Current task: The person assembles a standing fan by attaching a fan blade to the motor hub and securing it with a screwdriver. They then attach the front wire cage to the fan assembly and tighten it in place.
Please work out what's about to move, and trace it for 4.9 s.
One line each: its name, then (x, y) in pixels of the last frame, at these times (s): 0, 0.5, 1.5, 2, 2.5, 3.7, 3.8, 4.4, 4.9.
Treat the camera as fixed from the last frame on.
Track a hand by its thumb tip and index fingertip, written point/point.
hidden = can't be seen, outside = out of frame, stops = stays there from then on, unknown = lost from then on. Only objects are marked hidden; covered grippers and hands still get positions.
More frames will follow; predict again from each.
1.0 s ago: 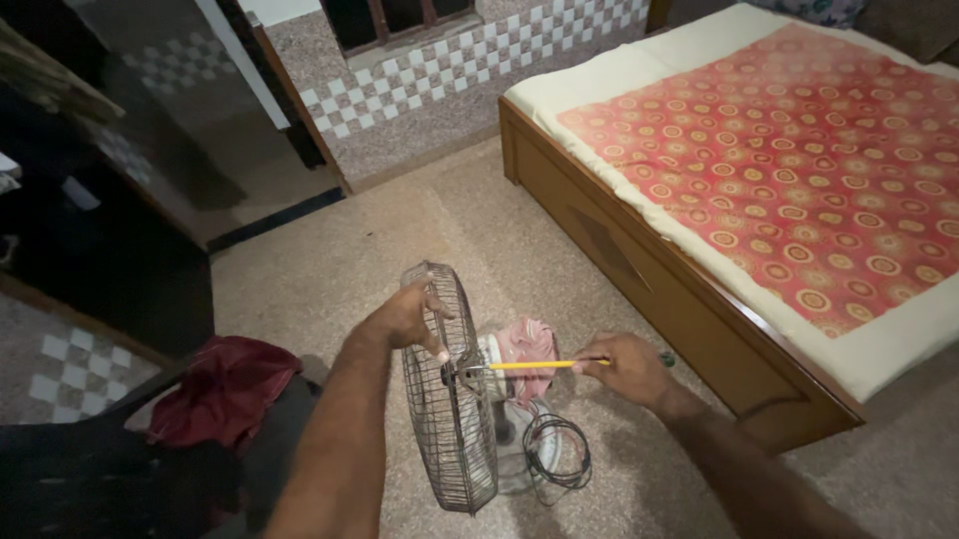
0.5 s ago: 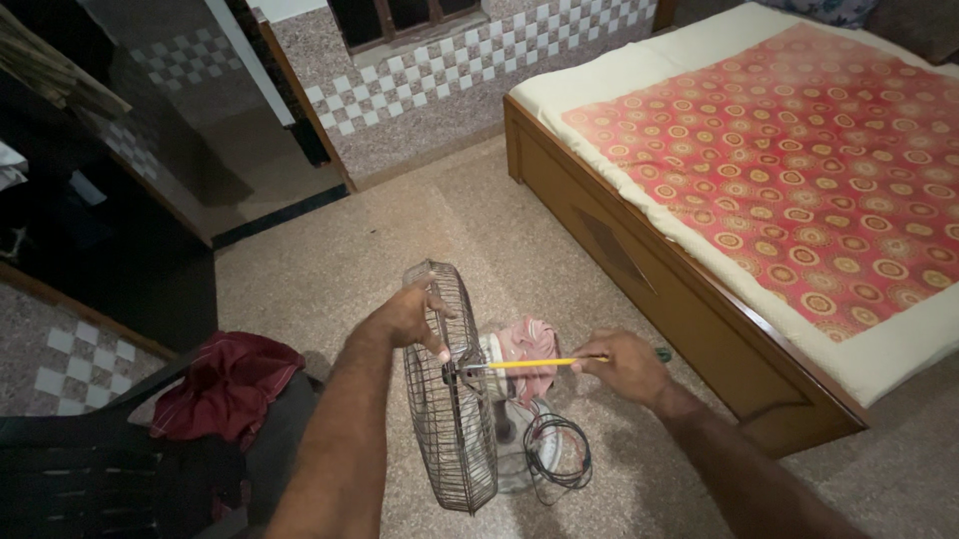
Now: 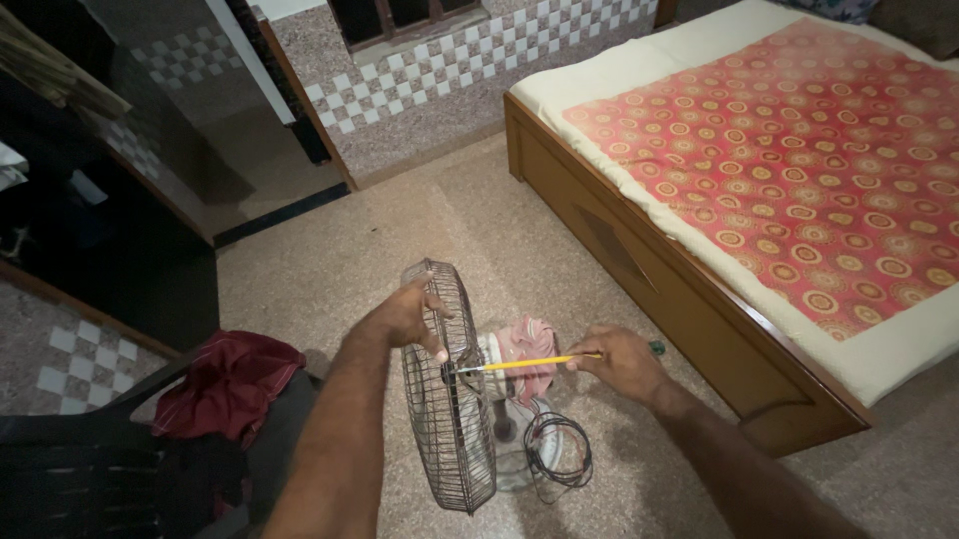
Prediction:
right hand: (569, 366)/(570, 359) (570, 365)/(570, 356) (570, 364)/(571, 355) (568, 362)/(567, 354) (567, 364)/(568, 357) (550, 369)/(543, 361) (546, 369)/(539, 365) (534, 386)/(541, 381) (525, 377)/(530, 376)

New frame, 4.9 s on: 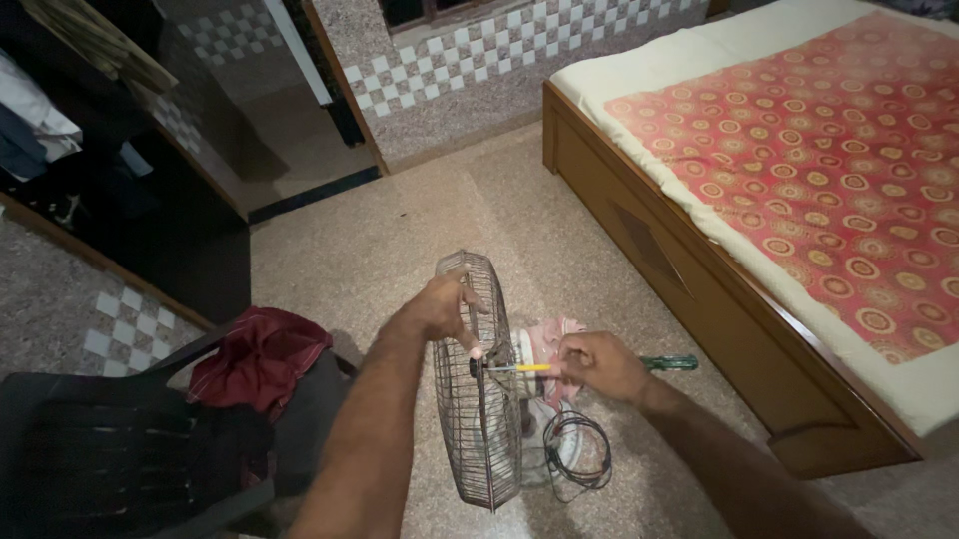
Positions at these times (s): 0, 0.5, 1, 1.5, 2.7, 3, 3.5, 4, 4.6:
long yellow screwdriver with green handle: (592, 365) (592, 361) (592, 369) (595, 363) (594, 349) (591, 354) (585, 346) stops
right hand: (556, 369)/(561, 367) (545, 364)/(553, 374) (536, 368)/(542, 380) (541, 372)/(546, 373) (536, 366)/(535, 362) stops

